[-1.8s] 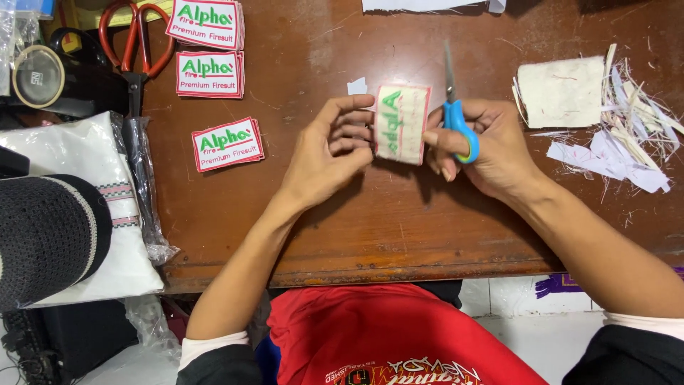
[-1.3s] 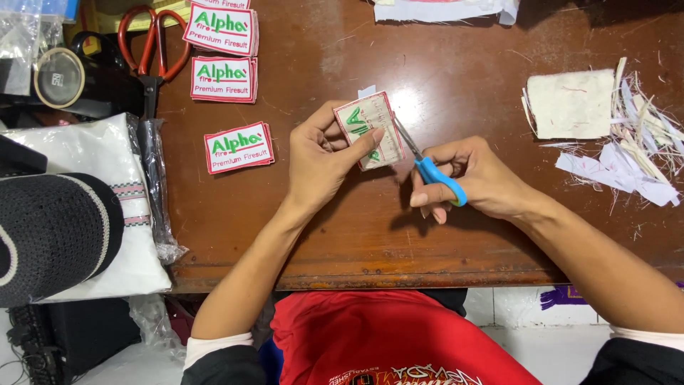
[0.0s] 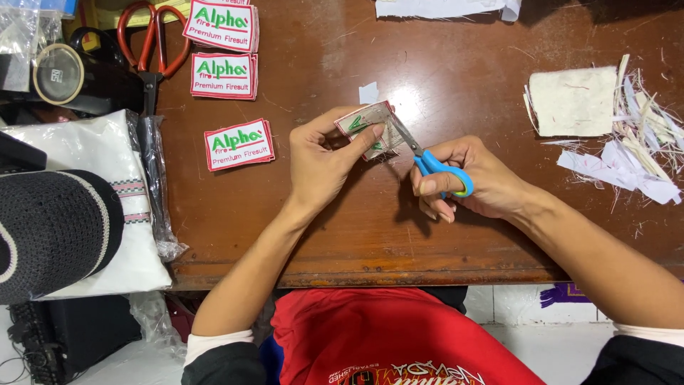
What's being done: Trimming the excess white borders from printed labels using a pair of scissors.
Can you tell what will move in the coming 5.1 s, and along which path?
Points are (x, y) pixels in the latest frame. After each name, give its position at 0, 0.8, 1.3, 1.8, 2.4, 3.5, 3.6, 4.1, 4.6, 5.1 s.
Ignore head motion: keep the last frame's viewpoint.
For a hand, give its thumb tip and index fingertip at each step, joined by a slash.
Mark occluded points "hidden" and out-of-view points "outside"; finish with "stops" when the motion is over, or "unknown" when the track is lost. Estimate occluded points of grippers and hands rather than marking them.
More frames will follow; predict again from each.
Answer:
blue-handled scissors: (424, 158) (418, 157) (411, 148) (413, 141) (436, 60) (428, 72) (427, 74) (439, 106) (406, 113) (407, 114)
Alpha fabric label: (371, 129) (379, 127) (393, 118) (389, 107) (376, 94) (381, 76) (381, 79) (376, 87) (364, 77) (364, 78)
left hand: (379, 128)/(372, 109) (378, 117)/(376, 107) (380, 108)/(379, 106) (375, 94)/(377, 91) (373, 76)/(359, 50) (379, 80)/(379, 76) (379, 86)/(381, 84) (367, 89)/(366, 86) (360, 84)/(358, 77) (358, 86)/(358, 78)
right hand: (414, 189)/(421, 197) (416, 185)/(405, 191) (396, 184)/(393, 174) (397, 179)/(401, 170) (395, 88)/(408, 69) (402, 88)/(414, 58) (401, 92)/(413, 59) (420, 157)/(431, 137) (395, 157)/(407, 149) (398, 156)/(403, 144)

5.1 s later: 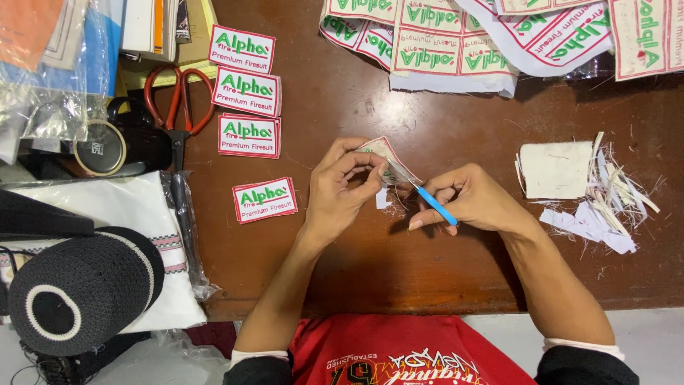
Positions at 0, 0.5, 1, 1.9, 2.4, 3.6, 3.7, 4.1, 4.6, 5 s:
blue-handled scissors: (422, 191) (444, 173) (464, 163) (426, 190) (423, 194) (420, 193) stops
Alpha fabric label: (387, 163) (403, 169) (424, 150) (404, 164) (403, 168) (400, 170) (398, 170) (398, 171) (404, 167) (403, 166)
left hand: (381, 169)/(381, 162) (394, 178)/(393, 171) (401, 191)/(379, 157) (382, 167)/(383, 147) (383, 169)/(383, 148) (379, 166)/(380, 149) stops
right hand: (415, 229)/(419, 217) (423, 186)/(426, 175) (442, 171)/(447, 165) (413, 226)/(413, 217) (420, 225)/(414, 223) (426, 224)/(412, 224) (425, 224)/(412, 224) (423, 221)/(410, 223) (425, 217)/(402, 219) (420, 222)/(406, 221)

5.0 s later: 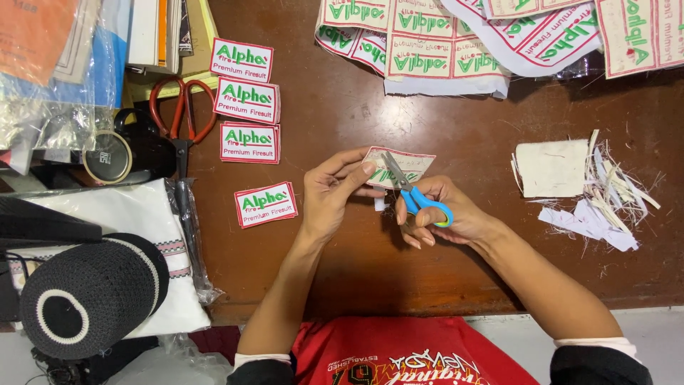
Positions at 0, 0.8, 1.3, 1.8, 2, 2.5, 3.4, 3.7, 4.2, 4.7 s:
blue-handled scissors: (410, 194) (408, 190) (405, 190) (401, 192) (403, 192) (404, 194) (398, 194) (395, 196) (403, 199) (442, 161)
Alpha fabric label: (398, 168) (392, 171) (402, 163) (399, 164) (398, 165) (394, 166) (400, 165) (399, 165) (389, 159) (404, 188)
left hand: (373, 165)/(375, 149) (368, 165)/(370, 149) (379, 166)/(381, 151) (377, 164)/(377, 142) (376, 163)/(377, 143) (373, 163)/(374, 144) (371, 164)/(372, 156) (371, 164)/(371, 156) (364, 159)/(365, 150) (393, 174)/(392, 156)
right hand: (415, 222)/(402, 221) (411, 216)/(398, 218) (407, 217)/(390, 216) (396, 225)/(389, 218) (397, 223)/(391, 220) (400, 223)/(394, 219) (394, 228)/(384, 219) (385, 230)/(382, 213) (387, 232)/(391, 215) (412, 173)/(423, 160)

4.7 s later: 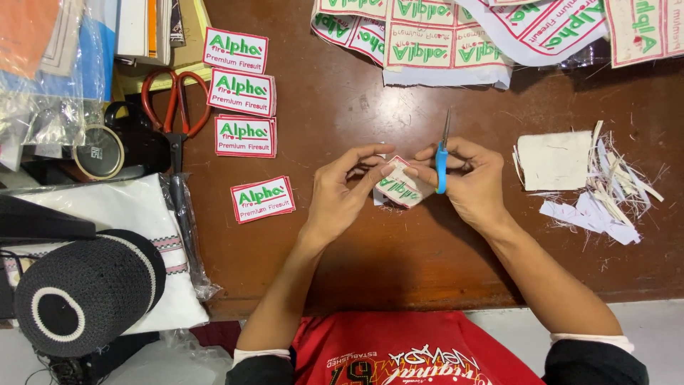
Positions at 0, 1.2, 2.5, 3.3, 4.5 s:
blue-handled scissors: (441, 154) (443, 164) (414, 189) (443, 172) (439, 161)
Alpha fabric label: (403, 182) (410, 179) (401, 169) (407, 176) (409, 143)
left hand: (391, 168)/(390, 149) (393, 169)/(394, 163) (377, 156)/(380, 150) (390, 159)/(392, 154) (393, 170)/(379, 133)
right hand: (411, 166)/(422, 152) (414, 167)/(428, 156) (405, 223)/(412, 217) (421, 183)/(425, 172) (415, 169)/(416, 171)

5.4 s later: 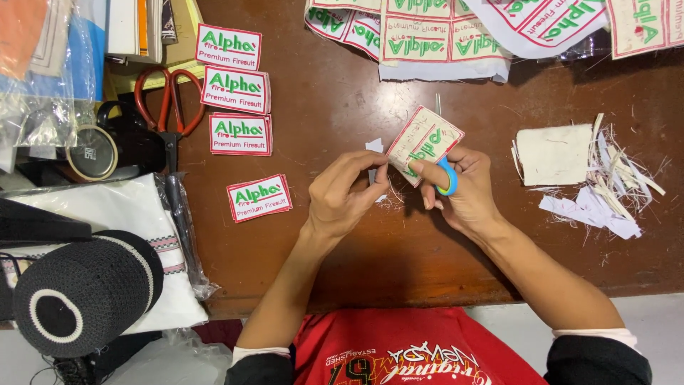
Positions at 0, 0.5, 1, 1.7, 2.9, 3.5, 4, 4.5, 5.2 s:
blue-handled scissors: (444, 160) (442, 161) (440, 162) (428, 180) (396, 191) (434, 151) (426, 161) (432, 162) (402, 195)
Alpha fabric label: (424, 144) (424, 145) (423, 145) (390, 131) (384, 133) (392, 144) (393, 162) (368, 169) (344, 154)
left hand: (384, 163)/(384, 161) (388, 164)/(386, 160) (384, 161)/(386, 161) (367, 163)/(365, 154) (368, 152)/(368, 145) (389, 171)/(386, 163) (409, 193)/(408, 186) (380, 185)/(379, 177) (364, 158)/(360, 152)
right hand: (410, 163)/(417, 163) (408, 163)/(413, 162) (405, 163)/(413, 165) (410, 213)/(418, 203) (388, 224)/(392, 220) (408, 160)/(411, 165) (405, 181)/(415, 180) (411, 190)/(418, 191) (390, 229)/(396, 223)

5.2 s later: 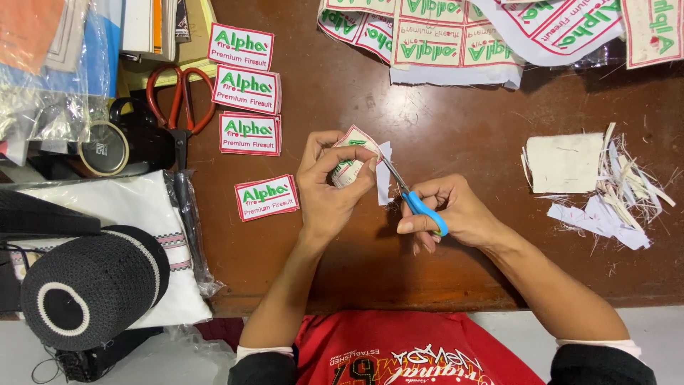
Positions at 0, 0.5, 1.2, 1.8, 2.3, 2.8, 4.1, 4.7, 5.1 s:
blue-handled scissors: (410, 198) (410, 195) (441, 158) (488, 132) (441, 162) (433, 168) (442, 175) (428, 198) (420, 197)
Alpha fabric label: (354, 155) (354, 156) (387, 169) (430, 129) (391, 182) (396, 186) (411, 200) (381, 171) (381, 174)
left hand: (373, 160)/(370, 154) (373, 160)/(371, 153) (402, 179)/(400, 170) (413, 187)/(404, 181) (399, 178)/(387, 133) (403, 181)/(401, 160) (396, 172)/(396, 150) (382, 164)/(379, 147) (385, 165)/(382, 151)
right hand: (397, 232)/(404, 226) (395, 227)/(404, 224) (415, 172)/(419, 168) (452, 139)/(456, 139) (416, 179)/(416, 169) (414, 189)/(416, 183) (425, 202)/(429, 199) (416, 235)/(421, 221) (409, 233)/(417, 226)

